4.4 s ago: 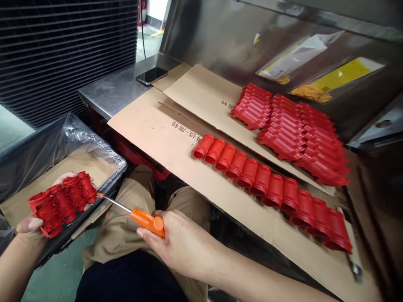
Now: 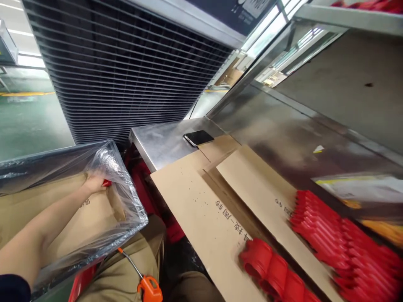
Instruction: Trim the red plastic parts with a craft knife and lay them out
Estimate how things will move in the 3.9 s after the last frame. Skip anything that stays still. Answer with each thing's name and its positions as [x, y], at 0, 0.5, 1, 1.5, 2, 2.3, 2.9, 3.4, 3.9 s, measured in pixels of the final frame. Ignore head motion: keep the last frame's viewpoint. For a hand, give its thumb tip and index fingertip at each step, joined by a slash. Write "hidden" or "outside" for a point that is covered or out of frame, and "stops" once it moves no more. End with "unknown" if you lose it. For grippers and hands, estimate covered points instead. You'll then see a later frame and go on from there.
orange air blow gun: hidden hidden [137, 285] [138, 279] [136, 273] [135, 273] [136, 272] stops
bunch of red plastic parts: [272, 272] [272, 272] [272, 272] [264, 284] [257, 279] [253, 286] [233, 259] [235, 263] [230, 246]
left hand: [109, 183]/[109, 174] [106, 184]/[103, 176] [244, 296]/[226, 256] outside outside outside [287, 300]/[246, 241] outside/[262, 249] outside/[261, 245]

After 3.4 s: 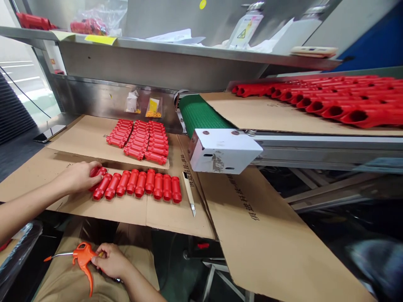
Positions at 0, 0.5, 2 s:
orange air blow gun: [84, 254] [84, 255] [69, 256]
bunch of red plastic parts: [103, 183] [97, 178] [88, 180]
left hand: [104, 175]/[100, 165] [105, 179]/[100, 164] [70, 166]/[70, 158]
right hand: [89, 259]/[92, 260] [90, 258]/[93, 260] [90, 159]/[94, 161]

